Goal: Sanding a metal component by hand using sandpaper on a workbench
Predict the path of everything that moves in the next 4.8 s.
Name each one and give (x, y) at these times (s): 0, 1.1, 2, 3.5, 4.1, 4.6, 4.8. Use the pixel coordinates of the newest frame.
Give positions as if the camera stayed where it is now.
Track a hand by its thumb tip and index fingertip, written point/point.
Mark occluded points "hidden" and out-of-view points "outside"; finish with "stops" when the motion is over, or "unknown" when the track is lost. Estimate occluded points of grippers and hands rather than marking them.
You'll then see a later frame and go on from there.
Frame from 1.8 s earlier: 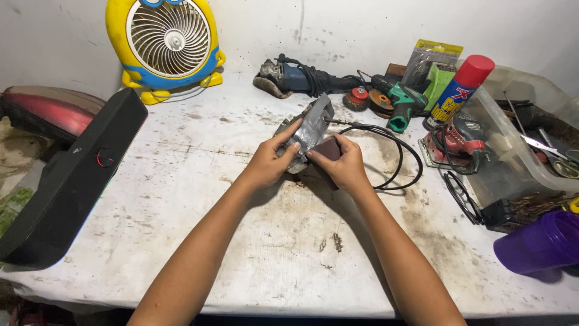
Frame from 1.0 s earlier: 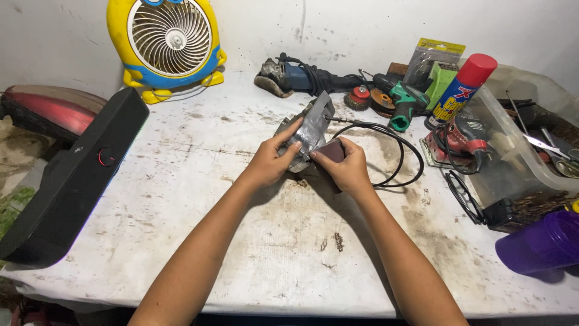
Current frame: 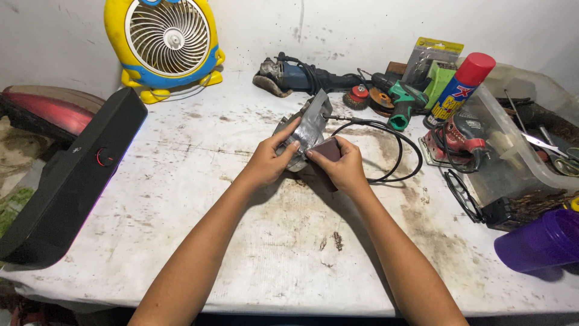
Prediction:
folded maroon sandpaper: (326, 154) (329, 156) (328, 154) (332, 157) (323, 166) (312, 167) (314, 166)
left hand: (298, 143)/(301, 119) (298, 144)/(301, 119) (299, 144)/(302, 118) (287, 152)/(295, 123) (284, 139)/(290, 120) stops
right hand: (307, 154)/(319, 152) (309, 155)/(321, 153) (311, 154)/(325, 148) (316, 156)/(323, 152) (312, 159)/(310, 160) (309, 174)/(301, 153) (307, 177)/(302, 152)

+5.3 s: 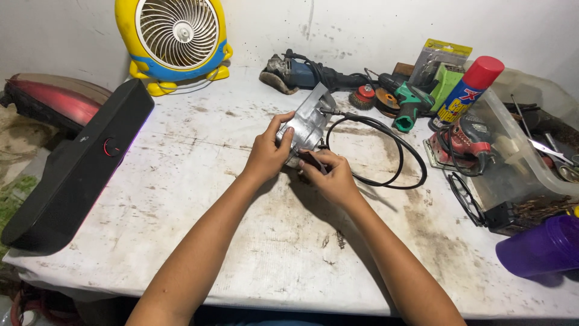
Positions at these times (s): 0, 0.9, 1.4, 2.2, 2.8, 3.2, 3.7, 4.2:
right hand: (301, 165)/(300, 157) (305, 176)/(299, 151) (310, 175)/(304, 150) (309, 175)/(304, 149) (304, 169)/(298, 148) (304, 169)/(299, 149) (308, 171)/(304, 150) (302, 169)/(297, 150)

